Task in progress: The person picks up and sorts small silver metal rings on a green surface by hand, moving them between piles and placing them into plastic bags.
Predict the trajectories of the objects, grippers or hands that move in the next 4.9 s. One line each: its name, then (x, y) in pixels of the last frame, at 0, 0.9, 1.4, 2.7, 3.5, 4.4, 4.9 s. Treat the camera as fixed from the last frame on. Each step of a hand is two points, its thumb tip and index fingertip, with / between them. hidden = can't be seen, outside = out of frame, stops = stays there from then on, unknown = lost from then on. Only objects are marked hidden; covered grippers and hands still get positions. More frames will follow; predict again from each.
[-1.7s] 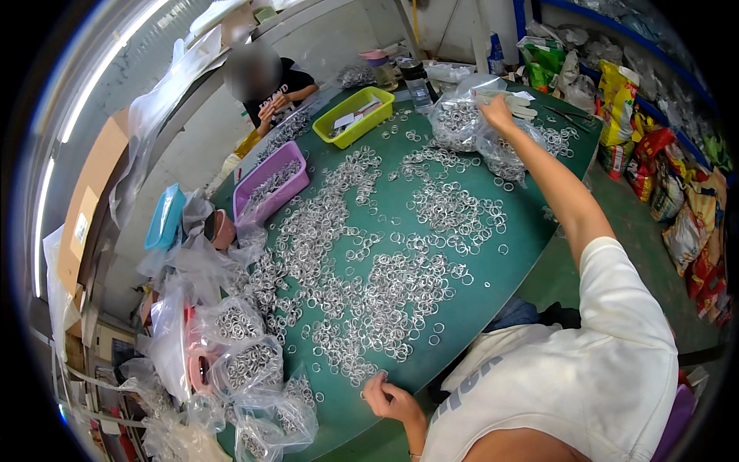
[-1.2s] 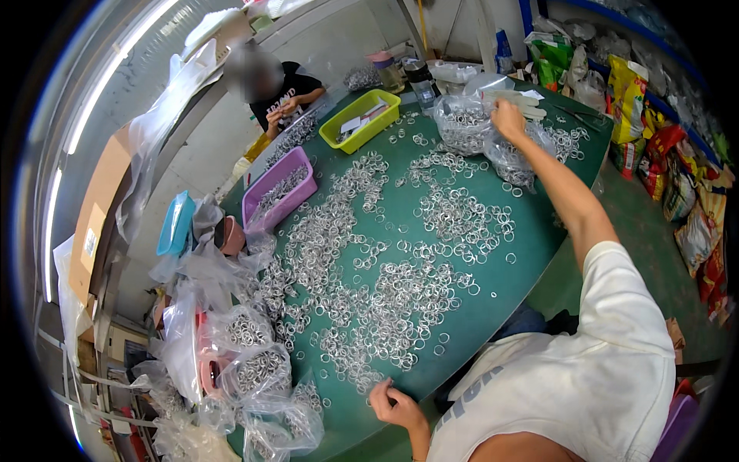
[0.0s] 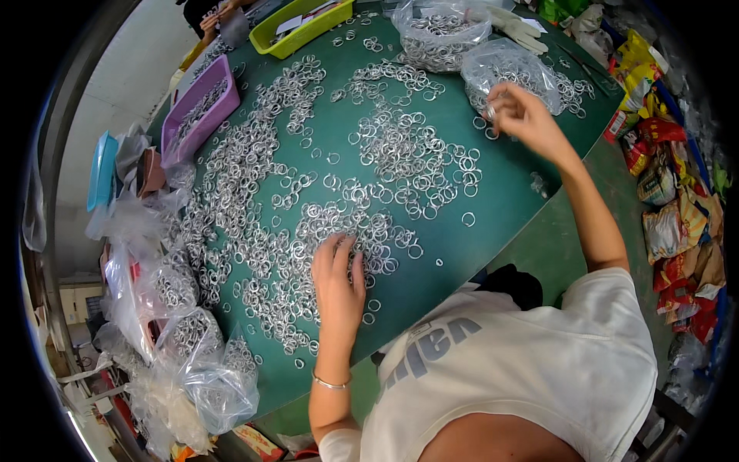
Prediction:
handful of silver metal rings: hidden hidden hidden (494, 129) (470, 156) (442, 124) (438, 126)
small bunch of silver rings: hidden (348, 194) hidden hidden (363, 163) (388, 151) (387, 164)
left hand: (356, 256)/(351, 239) (352, 194)/(347, 175) (382, 189)/(371, 171) (423, 165)/(416, 153) (358, 148)/(359, 159) (381, 143)/(394, 137) (376, 158)/(388, 151)
right hand: (497, 120)/(488, 103) (500, 139)/(507, 134) (491, 134)/(496, 128) (486, 134)/(486, 125) (454, 168)/(455, 161) (420, 130)/(428, 131) (422, 131)/(420, 130)

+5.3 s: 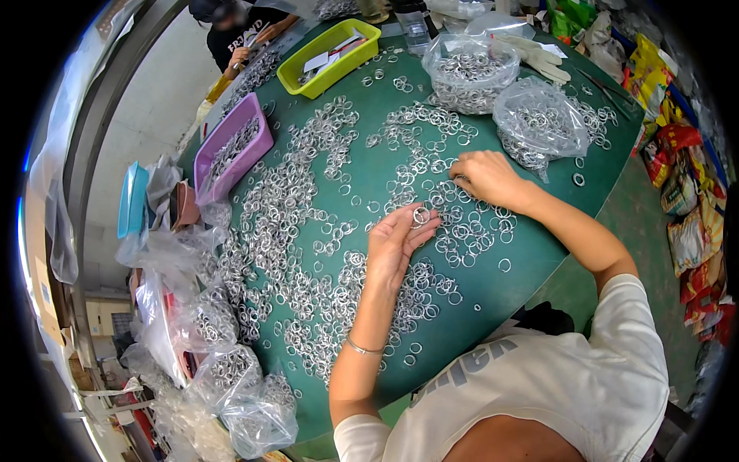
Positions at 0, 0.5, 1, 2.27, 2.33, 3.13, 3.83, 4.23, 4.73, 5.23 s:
handful of silver metal rings: (469, 177) (465, 180) (456, 202) hidden hidden hidden hidden (461, 177) (457, 202) (454, 259)
small bunch of silver rings: (420, 216) (423, 217) (417, 240) (378, 238) (378, 232) (377, 225) (375, 208) (375, 209) (354, 235) (364, 283)
left hand: (410, 210)/(421, 204) (410, 215)/(420, 204) (419, 241)/(419, 225) (382, 235)/(389, 220) (380, 229)/(386, 216) (392, 224)/(385, 221) (372, 205)/(374, 201) (366, 210)/(376, 202) (346, 237)/(354, 229) (359, 284)/(362, 273)
right hand: (462, 179)/(462, 177) (457, 174)/(448, 175) (434, 188)/(426, 199) (429, 207)/(425, 201) (438, 213)/(433, 207) (431, 156)/(419, 151) (425, 146)/(427, 137) (438, 159)/(432, 179) (434, 190)/(430, 204) (430, 240)/(424, 261)

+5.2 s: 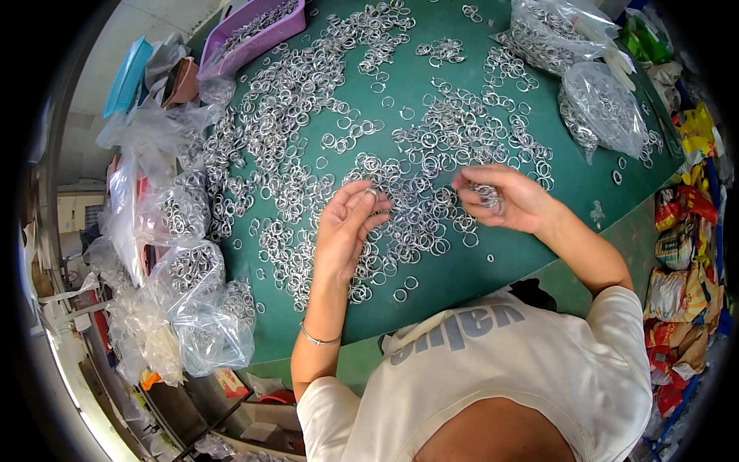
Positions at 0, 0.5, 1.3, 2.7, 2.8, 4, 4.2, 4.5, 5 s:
handful of silver metal rings: (488, 198) (494, 180) (502, 155) hidden hidden hidden hidden hidden (363, 211)
interlinked silver rings: hidden hidden hidden hidden hidden (260, 247) (267, 254) (280, 246) (339, 204)
left hand: (369, 193)/(374, 182) (437, 152)/(425, 136) (160, 203)/(166, 198) (340, 296)/(314, 278) (346, 292)/(314, 271) (253, 251)/(256, 241) (261, 254)/(263, 245) (280, 251)/(278, 243) (346, 213)/(339, 200)
right hand: (469, 167)/(454, 188) (465, 132)/(460, 138) (484, 130)/(478, 141) (411, 229)/(390, 224) (410, 220)/(389, 213) (286, 210)/(284, 203) (285, 209)/(293, 205) (310, 196)/(321, 201) (335, 202)/(342, 208)

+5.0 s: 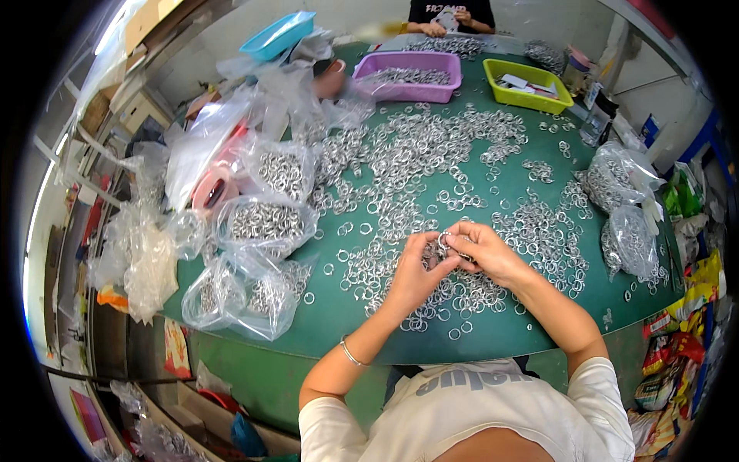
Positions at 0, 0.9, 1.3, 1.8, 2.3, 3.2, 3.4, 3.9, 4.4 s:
handful of silver metal rings: (464, 253) (511, 255) (514, 252) (504, 263) (507, 261) (503, 260) (508, 275) hidden hidden
interlinked silver rings: (445, 241) (493, 241) (490, 243) (487, 250) (484, 254) (482, 249) (484, 254) (484, 252) (482, 262)
left hand: (444, 252)/(440, 241) (482, 249)/(485, 240) (477, 249)/(481, 238) (477, 254)/(477, 241) (481, 249)/(491, 246) (479, 250)/(484, 243) (475, 254)/(483, 243) (476, 252)/(481, 247) (475, 249)/(480, 258)
right hand: (449, 237)/(447, 245) (507, 232)/(499, 235) (502, 243)/(497, 248) (496, 250)/(492, 252) (498, 248)/(488, 246) (488, 257)/(483, 260) (494, 252)/(485, 266) (488, 260)/(492, 269) (490, 260)/(494, 264)

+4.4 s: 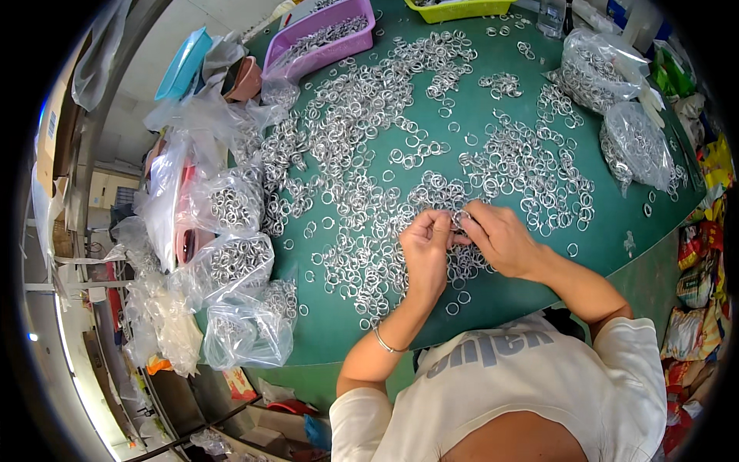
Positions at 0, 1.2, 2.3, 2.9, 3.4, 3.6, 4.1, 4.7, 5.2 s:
handful of silver metal rings: hidden hidden (502, 202) (474, 212) (477, 219) (470, 236) (478, 224) (473, 221) (475, 231)
left hand: (445, 211)/(455, 219) (462, 217)/(461, 230) (394, 211)/(387, 202) (423, 226)/(424, 218) (428, 229)/(431, 219) (433, 230)/(434, 217) (433, 232)/(436, 223) (438, 232)/(443, 219) (442, 238)/(442, 234)
right hand: (465, 222)/(473, 222) (465, 215)/(475, 219) (489, 171)/(475, 190) (449, 223)/(439, 206) (450, 227)/(448, 221) (449, 244)/(450, 241) (454, 225)/(453, 223) (452, 225)/(455, 222) (451, 233)/(456, 228)

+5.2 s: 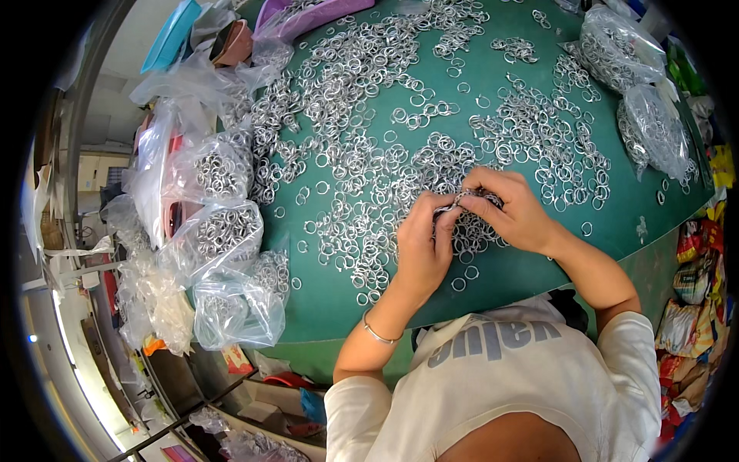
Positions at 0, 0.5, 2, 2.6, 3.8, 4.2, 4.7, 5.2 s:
handful of silver metal rings: (490, 200) hidden (506, 240) hidden (497, 181) (491, 182) (494, 184) (486, 192)
interlinked silver rings: (455, 201) (460, 206) (475, 225) hidden hidden hidden hidden hidden
interlinked silver rings: hidden hidden hidden hidden (421, 181) (449, 196) (451, 193) (442, 196)
left hand: (452, 205)/(452, 202) (453, 211)/(454, 205) (473, 235)/(473, 222) (471, 232)/(463, 223) (422, 179)/(433, 164) (446, 196)/(449, 183) (443, 194)/(447, 180) (425, 187)/(435, 188)
right hand: (464, 201)/(468, 195) (469, 207)/(471, 199) (479, 213)/(479, 232) (482, 221)/(489, 221) (487, 143)/(481, 162) (461, 187)/(454, 180) (466, 187)/(466, 182) (456, 199)/(453, 190)

